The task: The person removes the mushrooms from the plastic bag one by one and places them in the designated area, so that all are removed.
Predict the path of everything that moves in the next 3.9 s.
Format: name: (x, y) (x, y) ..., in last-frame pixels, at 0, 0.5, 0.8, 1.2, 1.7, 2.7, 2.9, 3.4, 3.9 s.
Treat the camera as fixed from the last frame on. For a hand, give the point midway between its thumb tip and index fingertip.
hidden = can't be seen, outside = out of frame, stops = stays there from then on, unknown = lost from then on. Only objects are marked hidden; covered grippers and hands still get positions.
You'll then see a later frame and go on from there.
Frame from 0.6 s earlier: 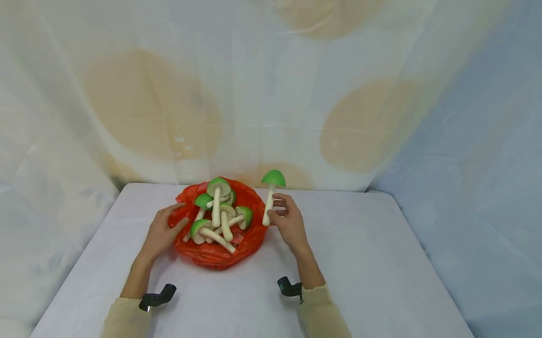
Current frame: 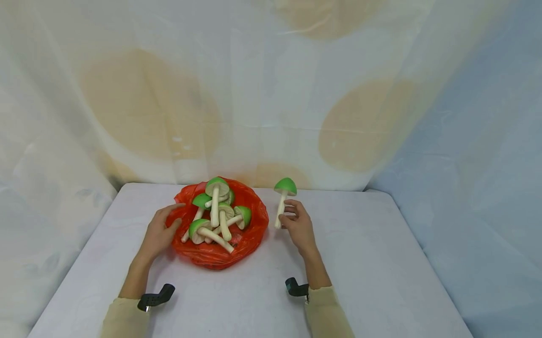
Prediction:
green-capped toy mushroom: (283, 199) (280, 211) stops
right hand: (282, 208) (280, 218) (279, 220) (280, 221) (281, 222) (283, 219) (283, 213) (270, 203) (243, 202)

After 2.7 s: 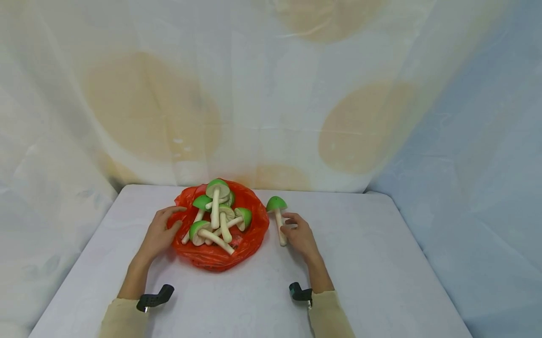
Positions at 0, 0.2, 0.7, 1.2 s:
right hand: (283, 221) (283, 215) (270, 205) (244, 203)

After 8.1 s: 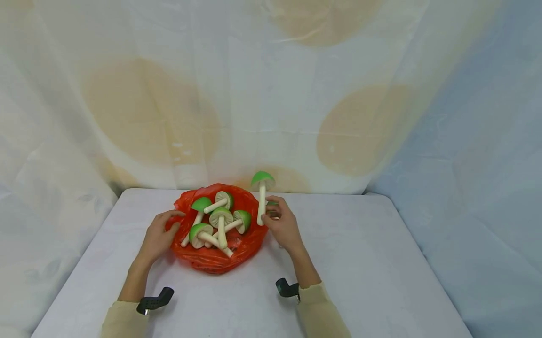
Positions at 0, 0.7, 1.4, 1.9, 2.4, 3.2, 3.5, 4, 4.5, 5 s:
green-capped toy mushroom: (263, 193) (274, 193) (290, 196) (296, 198) (300, 208) (296, 214) stops
right hand: (264, 207) (277, 206) (292, 208) (298, 210) (302, 217) (300, 222) stops

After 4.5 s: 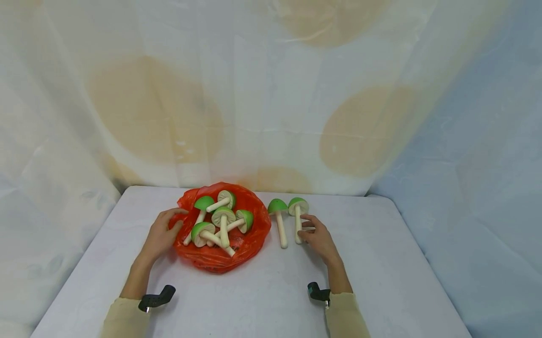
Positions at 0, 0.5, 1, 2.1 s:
right hand: (301, 223) (301, 222) (293, 213) (236, 223)

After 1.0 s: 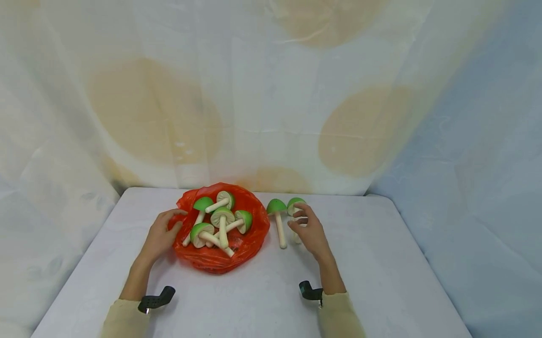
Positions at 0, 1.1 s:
right hand: (292, 213) (235, 223)

